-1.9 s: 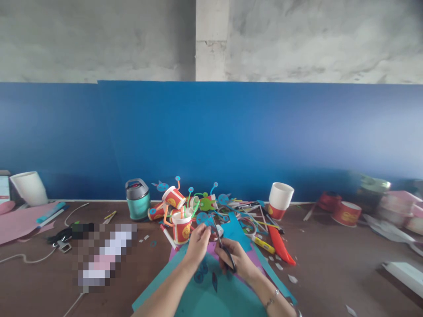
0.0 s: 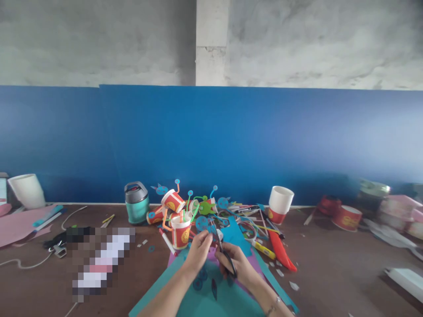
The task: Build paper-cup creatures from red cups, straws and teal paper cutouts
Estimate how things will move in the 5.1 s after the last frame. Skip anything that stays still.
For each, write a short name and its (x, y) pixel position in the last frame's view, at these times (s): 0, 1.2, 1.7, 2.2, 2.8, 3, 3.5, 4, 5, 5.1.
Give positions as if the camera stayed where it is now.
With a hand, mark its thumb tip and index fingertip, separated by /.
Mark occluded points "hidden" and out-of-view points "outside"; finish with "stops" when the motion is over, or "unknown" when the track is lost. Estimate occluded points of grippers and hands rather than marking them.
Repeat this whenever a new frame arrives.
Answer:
black-handled scissors: (221, 247) (222, 247) (225, 246) (229, 243) (225, 243) (221, 248) stops
small teal paper cutout: (211, 230) hidden (211, 238) (218, 237) (214, 231) (213, 232) stops
right hand: (211, 254)/(217, 259) (213, 255)/(222, 262) (217, 250)/(221, 256) (221, 246)/(226, 252) (217, 248)/(219, 251) (213, 255)/(214, 256) (211, 256)/(215, 258) stops

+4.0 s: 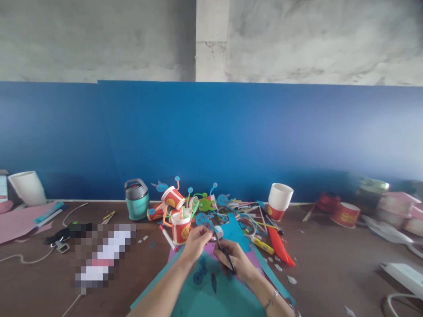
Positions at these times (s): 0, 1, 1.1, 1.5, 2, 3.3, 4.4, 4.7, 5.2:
black-handled scissors: (220, 245) (220, 245) (220, 245) (220, 245) (220, 246) (223, 245) (228, 246) (230, 245) (240, 230)
small teal paper cutout: (211, 228) (210, 228) (210, 228) (210, 229) (210, 230) (206, 254) hidden hidden hidden
left hand: (215, 230)/(210, 237) (213, 228)/(209, 235) (214, 229)/(210, 236) (214, 231)/(210, 238) (214, 234)/(210, 240) (209, 262)/(207, 262) (200, 267)/(198, 262) (187, 247)/(189, 250) (192, 248)/(198, 241)
right hand: (211, 250)/(218, 256) (211, 250)/(216, 255) (211, 250)/(216, 255) (211, 250)/(217, 255) (212, 251)/(217, 258) (215, 252)/(221, 257) (217, 247)/(221, 252) (219, 243)/(222, 251) (232, 228)/(235, 242)

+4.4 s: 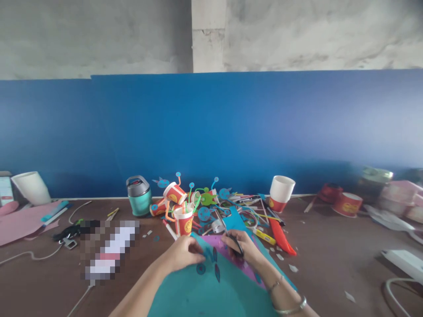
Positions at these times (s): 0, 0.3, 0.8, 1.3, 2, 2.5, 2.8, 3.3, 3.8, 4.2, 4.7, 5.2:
black-handled scissors: (231, 238) (233, 237) (242, 223) (249, 222) (255, 223) (260, 222) (255, 221) (251, 223) (240, 226) (240, 223) (247, 217) (254, 223)
bright blue paper piece: (235, 222) (235, 222) (235, 222) (235, 222) (236, 223) (236, 212) (235, 204) (234, 210) (216, 208) (221, 199) (226, 211) (229, 214)
left hand: (204, 258)/(202, 254) (190, 240)/(193, 243) (196, 240)/(201, 234) (210, 235)/(216, 228) (234, 244)/(235, 245) (236, 229)/(239, 230) (216, 213)/(218, 205) (221, 221)/(218, 224) (213, 217)/(209, 218) (214, 213)/(212, 211) (217, 219)/(213, 205) (229, 248)/(232, 245)
right hand: (220, 239)/(224, 244) (221, 236)/(225, 243) (235, 220)/(238, 234) (241, 218)/(241, 224) (246, 216)/(247, 221) (254, 214)/(253, 219) (247, 215)/(246, 219) (243, 218)/(247, 223) (242, 238)/(238, 226) (242, 233)/(238, 222) (246, 225)/(245, 217) (246, 219)/(250, 213)

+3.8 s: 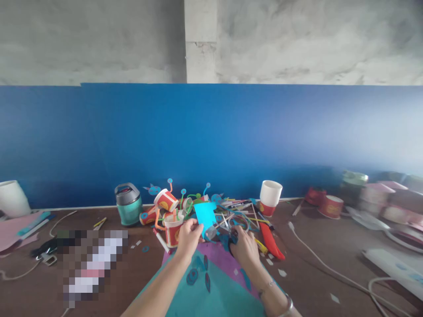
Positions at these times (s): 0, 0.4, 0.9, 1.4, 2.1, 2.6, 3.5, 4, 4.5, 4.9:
black-handled scissors: (231, 232) (232, 229) (239, 223) (245, 228) (234, 235) (232, 234) (228, 234) (216, 237) stops
bright blue paper piece: (206, 215) (212, 205) (216, 217) (220, 220) (224, 219) stops
teal paper with drawn circles: hidden (230, 241) (230, 241) (230, 241) (197, 211) (190, 219) (192, 216) (202, 221) stops
red paper cup with straw arms: (174, 232) (174, 232) (178, 232) (180, 229) (169, 230) (166, 227) (158, 234) stops
left hand: (204, 224)/(201, 225) (206, 220)/(204, 217) (209, 226)/(204, 212) (221, 255)/(224, 252) (196, 212)/(195, 216) (180, 222)/(180, 226) (189, 216)/(188, 225) (205, 228)/(200, 240) stops
right hand: (234, 244)/(230, 232) (234, 239)/(230, 228) (237, 231)/(236, 223) (237, 224)/(241, 219) (225, 228)/(229, 223) (224, 229)/(227, 224) (218, 234)/(219, 230) (207, 246)/(211, 251) (208, 243)/(214, 250) (208, 242)/(215, 250)

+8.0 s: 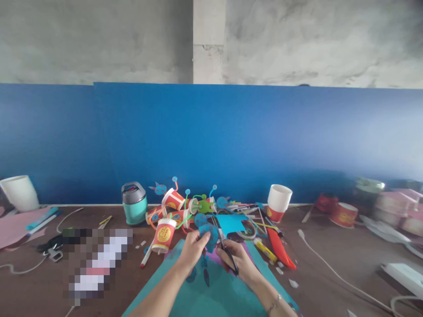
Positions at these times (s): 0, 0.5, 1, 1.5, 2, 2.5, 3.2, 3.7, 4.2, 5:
teal paper with drawn circles: (209, 234) (208, 235) (207, 236) (206, 239) (204, 242) (212, 249) (210, 229) stops
left hand: (212, 231)/(210, 244) (211, 232)/(208, 244) (211, 235)/(204, 246) (211, 236)/(208, 246) (209, 239)/(208, 246) (217, 251)/(212, 258) (215, 236)/(216, 240) (215, 237)/(216, 241) (216, 236)/(218, 236) (214, 238)/(216, 234)
right hand: (213, 249)/(217, 255) (215, 250)/(221, 259) (215, 251)/(222, 261) (216, 256)/(224, 263) (218, 261)/(225, 266) (216, 251)/(221, 257) (215, 246)/(216, 252) (215, 247)/(216, 251) (215, 247)/(219, 254) (215, 248)/(220, 257)

